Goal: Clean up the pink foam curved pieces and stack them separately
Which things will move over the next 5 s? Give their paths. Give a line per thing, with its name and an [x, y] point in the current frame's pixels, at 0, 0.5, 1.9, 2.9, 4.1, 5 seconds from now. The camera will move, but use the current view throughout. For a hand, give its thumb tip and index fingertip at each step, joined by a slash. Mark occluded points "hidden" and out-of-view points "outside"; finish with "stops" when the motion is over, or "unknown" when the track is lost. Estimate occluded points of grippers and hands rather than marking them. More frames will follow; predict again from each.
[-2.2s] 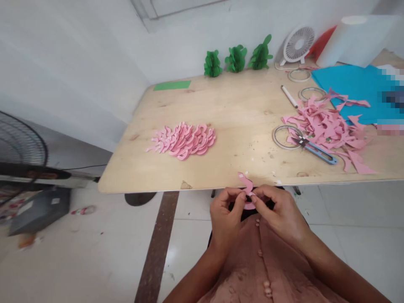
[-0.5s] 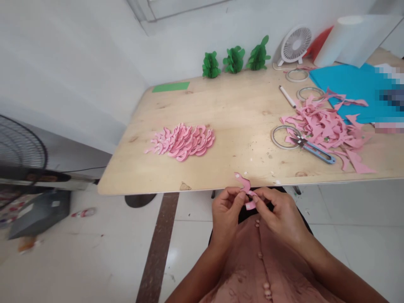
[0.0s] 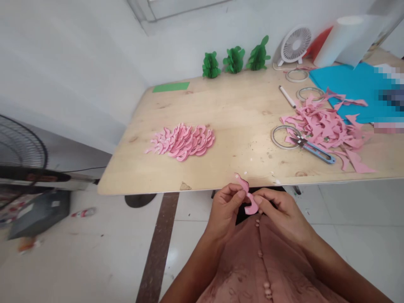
pink curved foam piece: [249, 194] [249, 201] [242, 201] [243, 199] [248, 196] [248, 193]
left hand: [247, 192]/[245, 195] [247, 195]/[245, 198] [242, 201]/[241, 205] [238, 197]/[237, 200] [246, 193]/[244, 197] [247, 194]/[245, 196]
right hand: [253, 197]/[250, 210] [253, 197]/[253, 214] [254, 205]/[247, 207] [265, 192]/[259, 193] [261, 197]/[254, 190] [258, 197]/[254, 207]

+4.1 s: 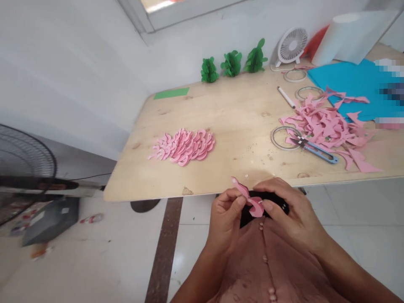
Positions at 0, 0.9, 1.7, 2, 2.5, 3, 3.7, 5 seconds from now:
pink curved foam piece: [249, 199] [249, 197] [251, 196] [249, 193] [248, 198] [255, 191] stops
left hand: [247, 197]/[245, 201] [248, 198]/[246, 200] [248, 196]/[249, 198] [246, 194]/[246, 195] [243, 192]/[242, 197] [245, 198]/[243, 190] [250, 205]/[249, 200] [256, 203]/[257, 204]
right hand: [262, 201]/[255, 194] [259, 201]/[255, 210] [257, 203]/[255, 207] [260, 202]/[255, 206] [251, 214]/[248, 217] [254, 208]/[247, 206] [256, 205]/[248, 200] [253, 207]/[245, 201]

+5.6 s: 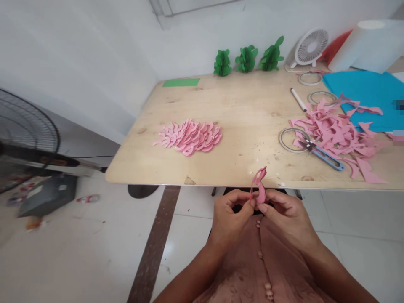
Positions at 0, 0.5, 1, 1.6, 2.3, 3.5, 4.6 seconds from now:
left hand: [258, 200]/[261, 198] [249, 202]/[251, 196] [254, 208]/[260, 202] [257, 206]/[262, 208] [255, 204]/[259, 205] [251, 206]/[258, 210] [250, 193]/[252, 187]
right hand: [257, 205]/[248, 199] [259, 204]/[252, 197] [261, 206]/[254, 198] [262, 209]/[254, 202] [264, 205]/[260, 179] [264, 208]/[266, 176] [267, 205]/[267, 175]

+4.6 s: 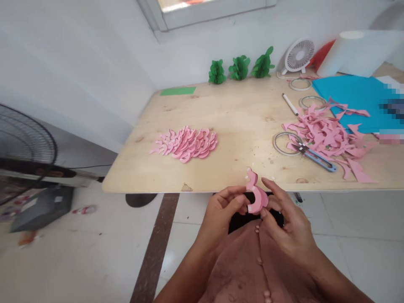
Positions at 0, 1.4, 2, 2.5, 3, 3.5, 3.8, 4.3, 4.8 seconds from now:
pink curved foam piece: [256, 190] [253, 193] [253, 194] [254, 194] [255, 192] [251, 197] [253, 199] [250, 206] [256, 242]
left hand: [246, 197]/[248, 191] [247, 196]/[245, 192] [247, 201]/[247, 195] [247, 203]/[243, 192] [255, 211]/[256, 208] [250, 196]/[248, 199] [252, 202]/[252, 204] [253, 208]/[249, 215] [263, 246]/[258, 232]
right hand: [262, 209]/[261, 179] [260, 218]/[258, 186] [259, 213]/[257, 184] [256, 212]/[256, 184] [258, 211]/[257, 184] [256, 213]/[256, 185] [258, 210]/[249, 206] [258, 221]/[252, 227] unknown

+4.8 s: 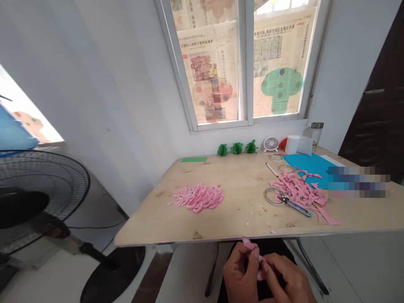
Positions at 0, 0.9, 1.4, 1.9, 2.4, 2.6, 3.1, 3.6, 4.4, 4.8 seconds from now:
pink curved foam piece: [256, 254] [271, 265] [272, 260] [264, 239] [260, 230] [259, 229] [257, 228] stops
left hand: [258, 248]/[257, 253] [272, 259]/[270, 259] [276, 258]/[272, 257] [262, 228]/[261, 236] [263, 223]/[263, 228] [262, 224]/[261, 228] [259, 218]/[259, 226] [260, 220]/[261, 228] [262, 231]/[261, 236] [258, 234]/[259, 235]

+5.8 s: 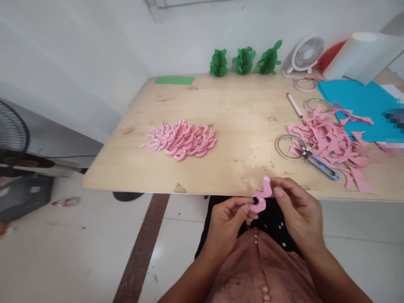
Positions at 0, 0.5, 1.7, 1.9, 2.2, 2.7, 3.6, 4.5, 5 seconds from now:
pink curved foam piece: [261, 195] [261, 190] [263, 185] [263, 185] [263, 185] [260, 186] [258, 190] [254, 192] [253, 194]
left hand: [253, 205]/[256, 203] [252, 204]/[255, 200] [251, 204]/[256, 205] [251, 205]/[256, 207] [251, 204]/[255, 210] [252, 206]/[255, 212] [253, 213]/[252, 214] [251, 221]/[256, 215] [247, 221]/[253, 216]
right hand: [273, 190]/[267, 185] [260, 200]/[258, 204] [256, 202]/[256, 208] [256, 203]/[256, 209] [256, 203]/[256, 208] [255, 204]/[256, 211] [254, 210]/[254, 216] [252, 213]/[253, 216] [251, 214]/[251, 214]

